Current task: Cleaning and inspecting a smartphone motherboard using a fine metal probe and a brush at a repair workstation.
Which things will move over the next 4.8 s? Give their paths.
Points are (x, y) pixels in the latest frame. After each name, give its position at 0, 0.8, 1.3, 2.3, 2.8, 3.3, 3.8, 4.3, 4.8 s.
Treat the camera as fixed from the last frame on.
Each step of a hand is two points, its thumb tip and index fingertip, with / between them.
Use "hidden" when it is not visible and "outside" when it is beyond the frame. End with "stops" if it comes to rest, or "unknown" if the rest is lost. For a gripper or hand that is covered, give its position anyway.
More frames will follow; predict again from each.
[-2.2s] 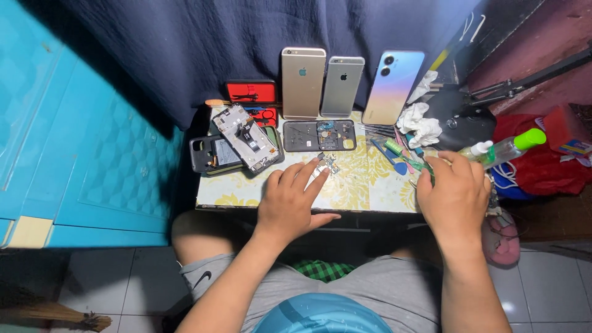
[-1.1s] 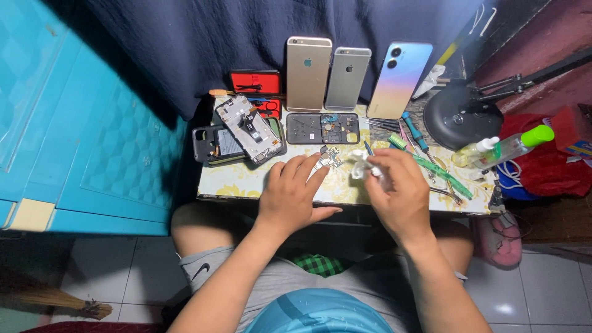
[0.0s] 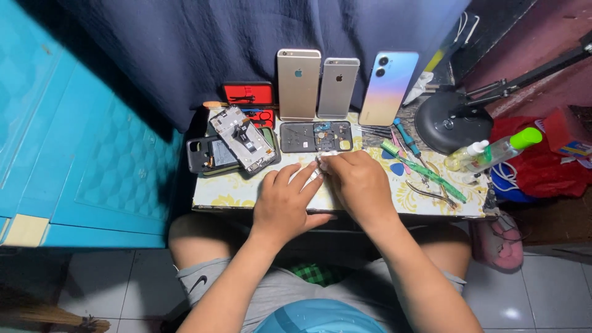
crumpled white tissue: (325, 161) (327, 170) (328, 166) (329, 162) (329, 159) (335, 169) (396, 125) (417, 115) (417, 115)
small phone motherboard: (320, 167) (321, 167) (321, 165) (319, 167) (318, 168) (322, 167) (323, 169) (325, 178) (324, 176)
green toothbrush: (433, 179) (433, 179) (433, 179) (433, 179) (433, 179) (433, 179) (433, 179) (424, 174) (420, 165)
left hand: (336, 214)/(320, 178) (338, 216)/(323, 179) (335, 215)/(323, 179) (334, 214)/(322, 179) (335, 214)/(320, 179) (333, 215)/(322, 180) (334, 216)/(325, 180) (338, 227)/(320, 182) (336, 227)/(325, 179)
right hand: (333, 166)/(329, 167) (329, 178)/(329, 170) (343, 175)/(330, 168) (338, 177)/(327, 165) (341, 180)/(328, 167) (345, 180)/(331, 169) (399, 146)/(388, 133) (435, 177)/(436, 171) (428, 176)/(432, 177)

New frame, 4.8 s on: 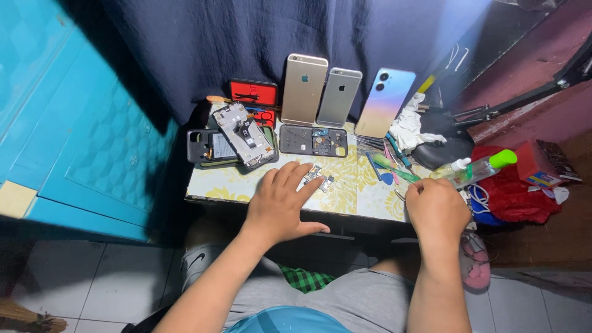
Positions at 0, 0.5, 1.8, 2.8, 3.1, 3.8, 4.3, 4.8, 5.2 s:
green toothbrush: (407, 176) (417, 170) (420, 174) stops
thin metal probe: hidden hidden (358, 190) (350, 179) stops
left hand: (326, 229)/(319, 181) (326, 231)/(319, 180) (311, 191)/(305, 190) (318, 220)/(316, 181) stops
right hand: (413, 188)/(416, 189) (431, 184)/(430, 185) (344, 186)/(340, 185) (343, 177)/(345, 173) (342, 178)/(345, 173) stops

